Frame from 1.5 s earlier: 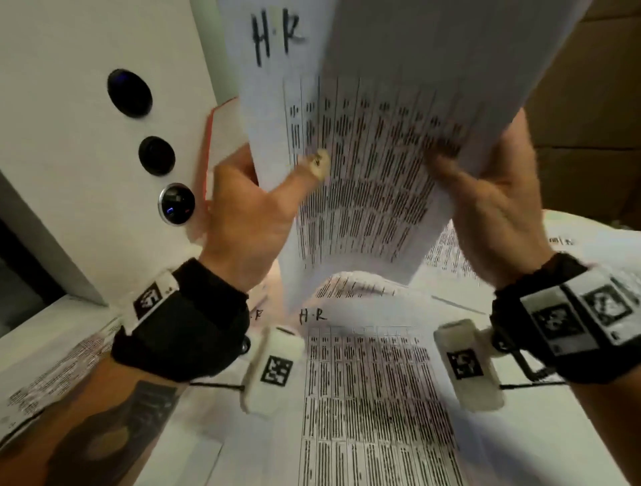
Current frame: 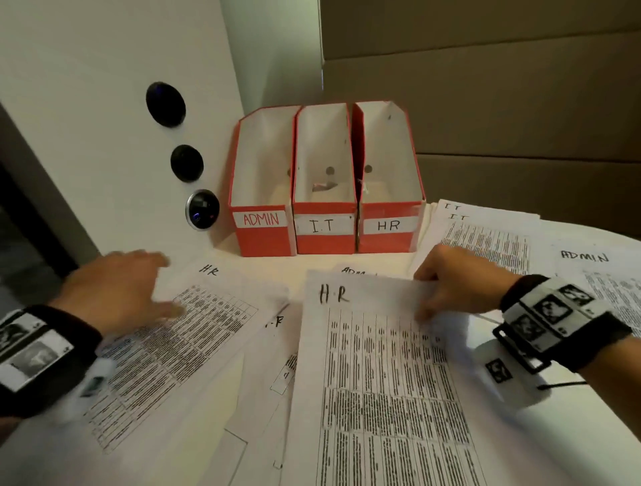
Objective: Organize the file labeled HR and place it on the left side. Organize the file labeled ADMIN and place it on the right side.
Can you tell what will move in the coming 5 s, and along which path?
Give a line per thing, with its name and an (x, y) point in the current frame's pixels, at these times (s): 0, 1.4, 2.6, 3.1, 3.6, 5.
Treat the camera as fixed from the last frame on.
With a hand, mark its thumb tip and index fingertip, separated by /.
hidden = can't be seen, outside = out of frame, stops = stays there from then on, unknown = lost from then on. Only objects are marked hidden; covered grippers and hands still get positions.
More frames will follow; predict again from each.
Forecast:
HR sheet: (386, 396) (143, 361) (198, 373) stops
ADMIN sheet: hidden (352, 359) (367, 349) (453, 339) hidden hidden
left hand: (194, 317)/(169, 280) (151, 307)/(147, 298) (321, 272)/(326, 270) (239, 393)/(247, 295) unknown
right hand: (415, 322)/(421, 306) (396, 303)/(405, 277) (424, 273)/(440, 269) (504, 262)/(517, 264) unknown

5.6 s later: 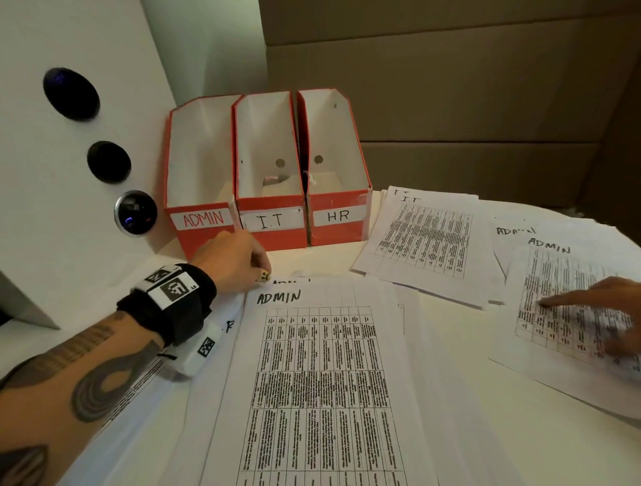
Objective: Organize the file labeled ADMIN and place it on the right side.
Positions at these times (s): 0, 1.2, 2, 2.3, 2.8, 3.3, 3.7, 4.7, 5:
thick stack of ADMIN papers: (320, 391) (320, 391) (320, 391) (308, 358) (319, 324) (331, 327) (336, 331) (334, 327) (333, 326)
left hand: (267, 275)/(270, 274) (275, 298)/(274, 272) (271, 333)/(266, 264) (280, 279)/(269, 249) (274, 257)/(273, 250) (267, 258)/(267, 244) (269, 266)/(261, 242) (260, 249)/(261, 239) (254, 239)/(260, 232)

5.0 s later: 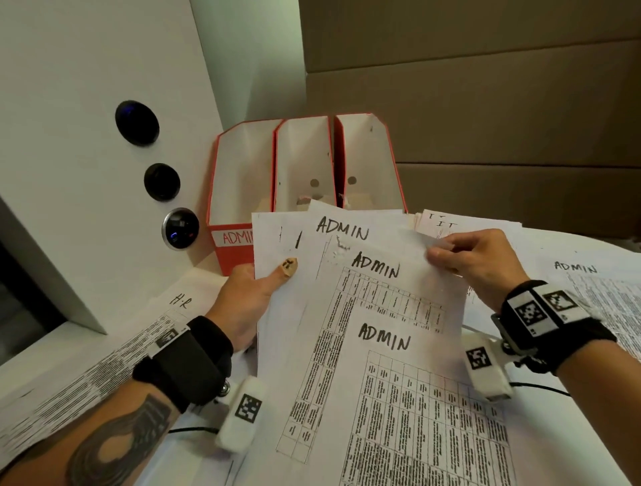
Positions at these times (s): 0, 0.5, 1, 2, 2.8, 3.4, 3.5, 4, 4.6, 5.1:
left hand: (291, 262)/(295, 254) (285, 256)/(288, 249) (280, 253)/(291, 252) (268, 251)/(283, 254) (264, 245)/(278, 248) (273, 257)/(270, 243) (276, 261)/(274, 245) (283, 257)/(279, 244) (277, 256)/(276, 243) (291, 251)/(298, 251)
right hand: (425, 249)/(427, 251) (419, 258)/(432, 263) (422, 249)/(418, 240) (426, 251)/(421, 243) (435, 248)/(429, 252) (445, 248)/(442, 243) (435, 247)/(438, 238) (426, 238)/(434, 235) (434, 250)/(442, 241) (442, 258)/(447, 253)

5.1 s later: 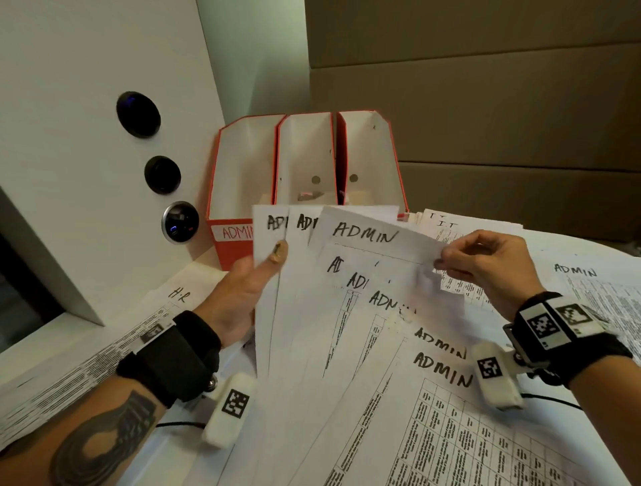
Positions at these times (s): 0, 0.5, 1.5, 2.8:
thick stack of ADMIN papers: (371, 356) (387, 376) (422, 402) (355, 232)
left hand: (291, 248)/(297, 247) (313, 310)/(317, 284) (368, 379)/(376, 335) (313, 238)/(292, 217)
right hand: (442, 258)/(448, 253) (474, 407)/(436, 307) (420, 346)/(426, 308) (413, 214)/(415, 192)

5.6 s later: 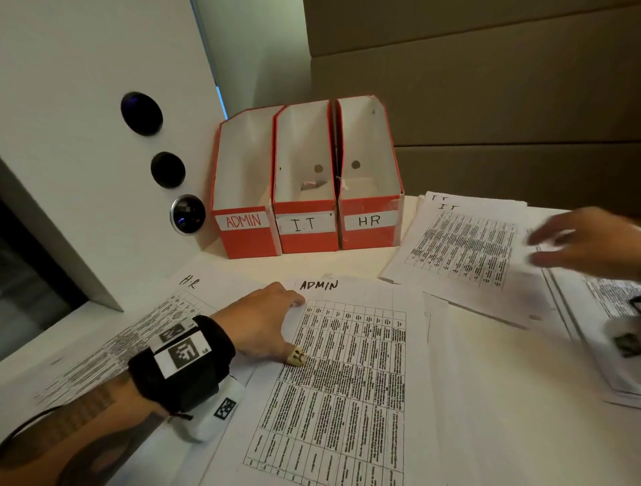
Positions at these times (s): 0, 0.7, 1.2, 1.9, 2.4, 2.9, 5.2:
thin stack of ADMIN papers: (340, 381) (344, 356) (357, 328) (348, 302) (523, 310) (617, 314) hidden

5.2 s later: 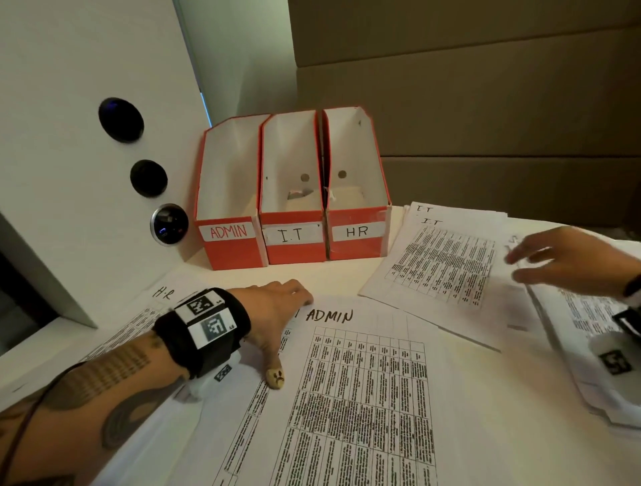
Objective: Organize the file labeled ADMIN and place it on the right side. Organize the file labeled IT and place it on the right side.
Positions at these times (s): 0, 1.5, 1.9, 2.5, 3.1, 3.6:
ADMIN sheet: (361, 406) hidden hidden (566, 306) stops
IT sheet: hidden (321, 404) (321, 404) (321, 404) (322, 385) (76, 335)

